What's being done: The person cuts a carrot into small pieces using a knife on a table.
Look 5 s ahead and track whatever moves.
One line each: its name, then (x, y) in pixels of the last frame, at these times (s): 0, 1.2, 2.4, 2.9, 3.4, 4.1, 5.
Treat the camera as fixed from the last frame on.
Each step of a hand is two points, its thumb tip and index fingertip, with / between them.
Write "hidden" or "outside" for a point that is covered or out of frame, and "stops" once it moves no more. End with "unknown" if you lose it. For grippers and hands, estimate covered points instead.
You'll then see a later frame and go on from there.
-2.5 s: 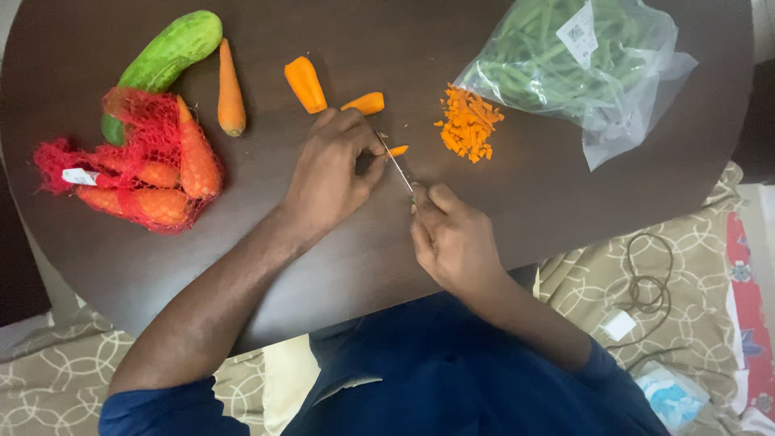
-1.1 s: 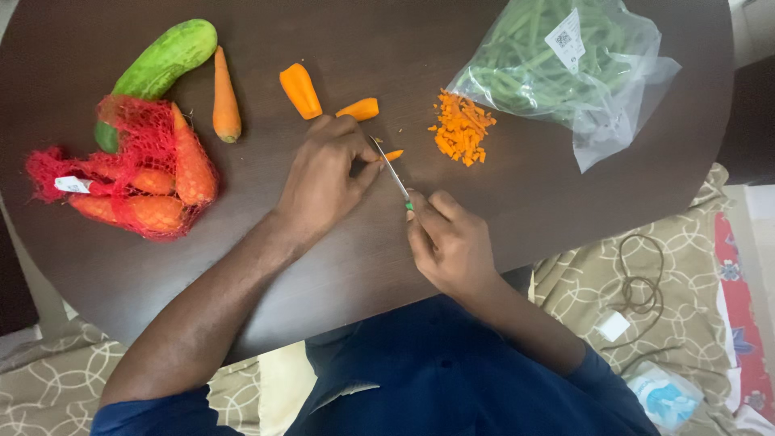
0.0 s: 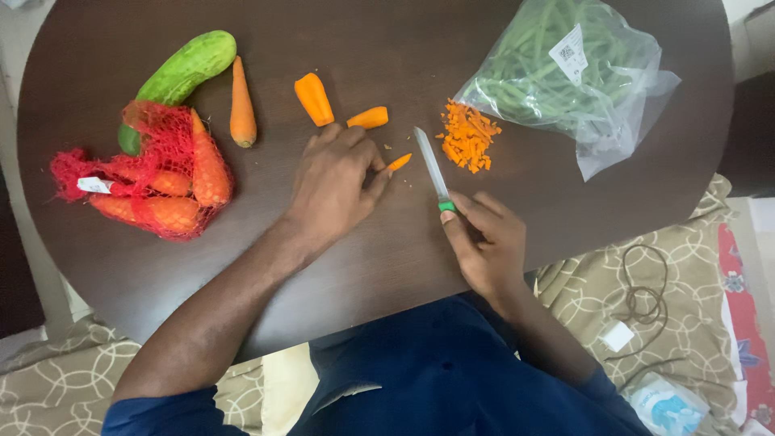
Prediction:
small knife with green handle: (442, 194) (467, 202) (428, 189) (426, 185) (422, 184) stops
left hand: (383, 175)/(370, 178) (376, 155)/(386, 136) (394, 165)/(392, 155) (400, 163)/(394, 157) (400, 163)/(391, 157) (396, 164)/(383, 166) (397, 167)/(384, 167)
right hand: (446, 214)/(447, 191) (480, 224)/(472, 204) (431, 208)/(432, 183) (428, 203)/(427, 178) (426, 204)/(426, 177) (426, 205)/(424, 179) (423, 209)/(421, 187)

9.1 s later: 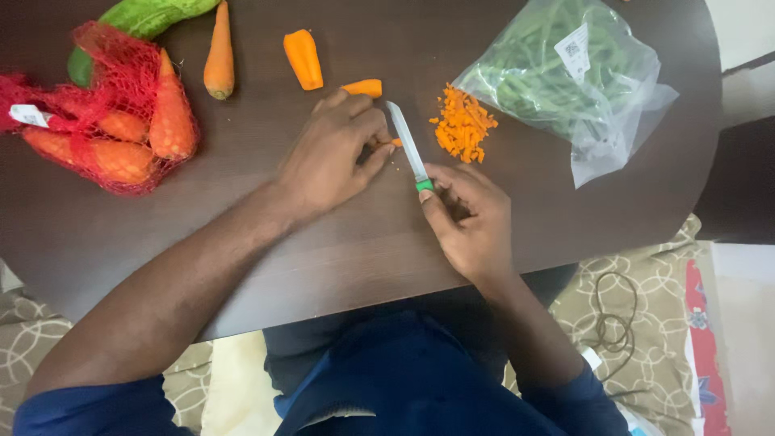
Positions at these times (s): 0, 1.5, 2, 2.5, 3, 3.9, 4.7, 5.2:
small knife with green handle: (420, 176) (415, 175) (416, 176) (415, 179) (438, 169) (416, 177) stops
right hand: (424, 195)/(421, 168) (417, 194)/(418, 169) (417, 195)/(418, 170) (418, 197)/(418, 174) (438, 197)/(437, 173) (417, 198)/(417, 176) stops

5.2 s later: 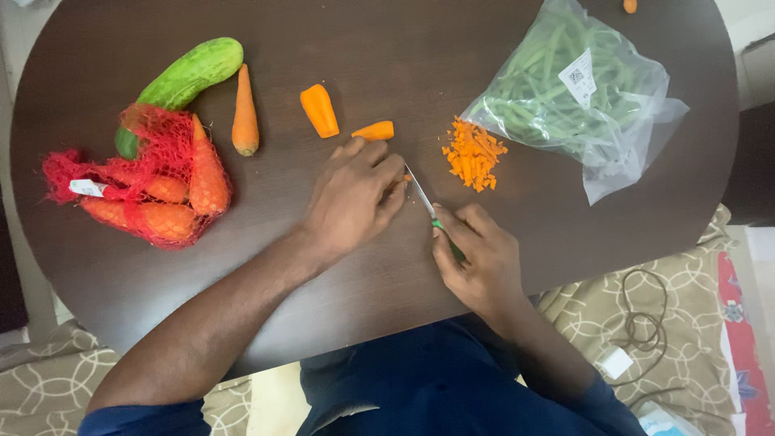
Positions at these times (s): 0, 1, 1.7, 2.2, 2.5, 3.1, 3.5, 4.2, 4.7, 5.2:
small knife with green handle: (432, 213) (436, 209) (433, 212) (433, 213) (446, 204) (445, 208) (453, 203) (433, 212) (430, 213) (425, 207)
right hand: (435, 231)/(434, 209) (439, 227)/(438, 205) (440, 230)/(437, 208) (439, 231)/(438, 211) (450, 224)/(449, 204) (448, 227)/(449, 205) (457, 225)/(455, 205) (436, 229)/(436, 207) (433, 232)/(434, 209) (430, 237)/(429, 206)

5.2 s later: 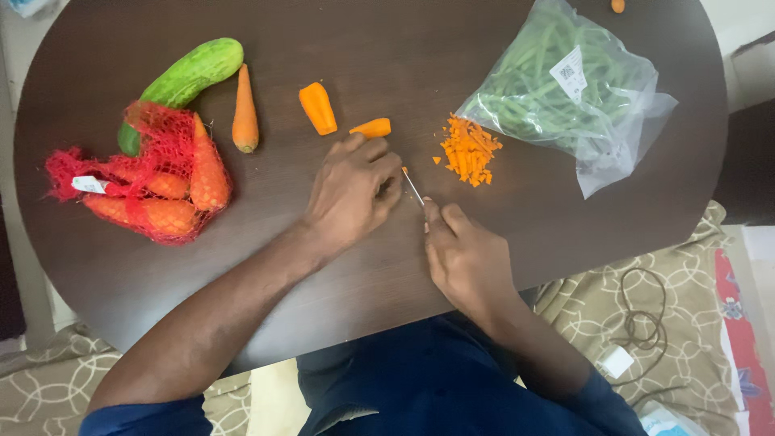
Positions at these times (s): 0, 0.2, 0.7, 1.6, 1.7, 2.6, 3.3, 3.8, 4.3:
small knife with green handle: (423, 203) (421, 203) (455, 197) (489, 188) (470, 193) (463, 193) (434, 207) stops
right hand: (428, 232)/(426, 202) (429, 229)/(426, 200) (460, 217)/(462, 194) (497, 205)/(498, 189) (479, 213)/(480, 197) (466, 209)/(468, 193) (436, 225)/(443, 218) (437, 230)/(437, 206) (438, 232)/(439, 208)

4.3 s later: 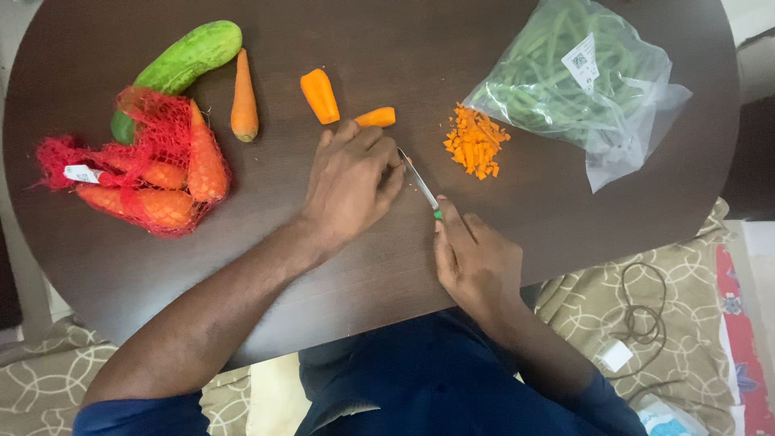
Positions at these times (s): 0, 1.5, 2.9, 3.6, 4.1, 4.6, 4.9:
small knife with green handle: (434, 203) (444, 204) (478, 221) (517, 227) (495, 225) (473, 206) (466, 206)
right hand: (439, 225)/(441, 201) (451, 223)/(451, 204) (487, 246)/(484, 225) (536, 244)/(533, 229) (506, 245)/(505, 225) (476, 227)/(480, 209) (468, 226)/(472, 204)

